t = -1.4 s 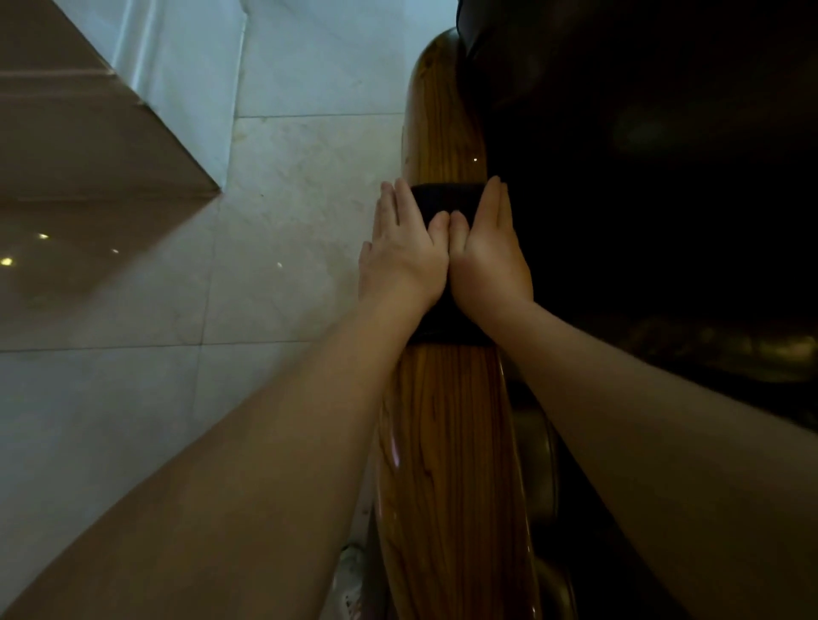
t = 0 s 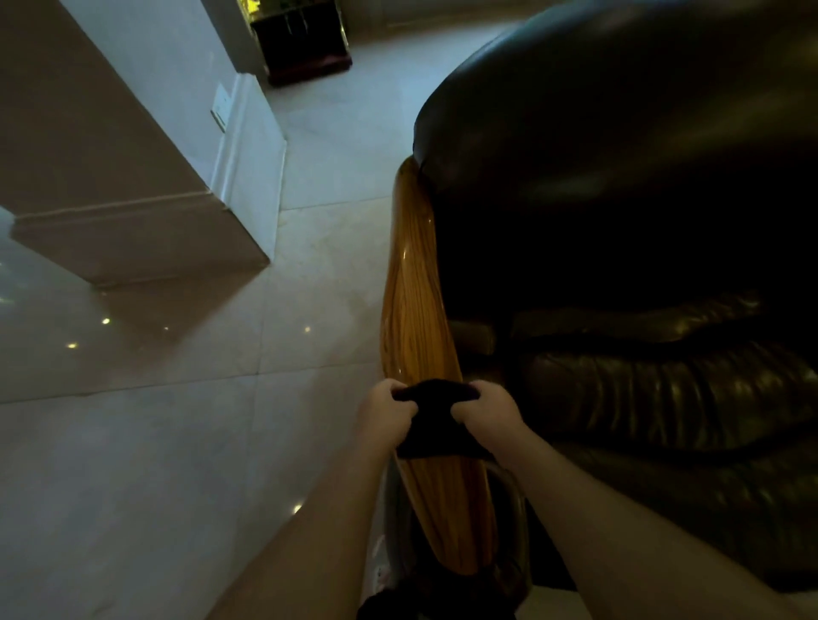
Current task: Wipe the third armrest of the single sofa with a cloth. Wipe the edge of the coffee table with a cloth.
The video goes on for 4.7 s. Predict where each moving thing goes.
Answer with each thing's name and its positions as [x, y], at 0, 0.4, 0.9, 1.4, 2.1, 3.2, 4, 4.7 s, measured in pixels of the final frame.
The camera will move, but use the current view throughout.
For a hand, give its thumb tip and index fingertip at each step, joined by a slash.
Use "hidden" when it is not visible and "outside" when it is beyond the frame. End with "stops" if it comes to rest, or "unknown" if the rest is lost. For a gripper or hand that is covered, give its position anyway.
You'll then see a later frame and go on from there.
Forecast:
black cloth: [437, 418] [494, 505] outside hidden hidden hidden hidden hidden
left hand: [412, 406]/[411, 394] [470, 477]/[467, 468] outside unknown
right hand: [454, 413]/[452, 403] [539, 505]/[539, 497] outside unknown

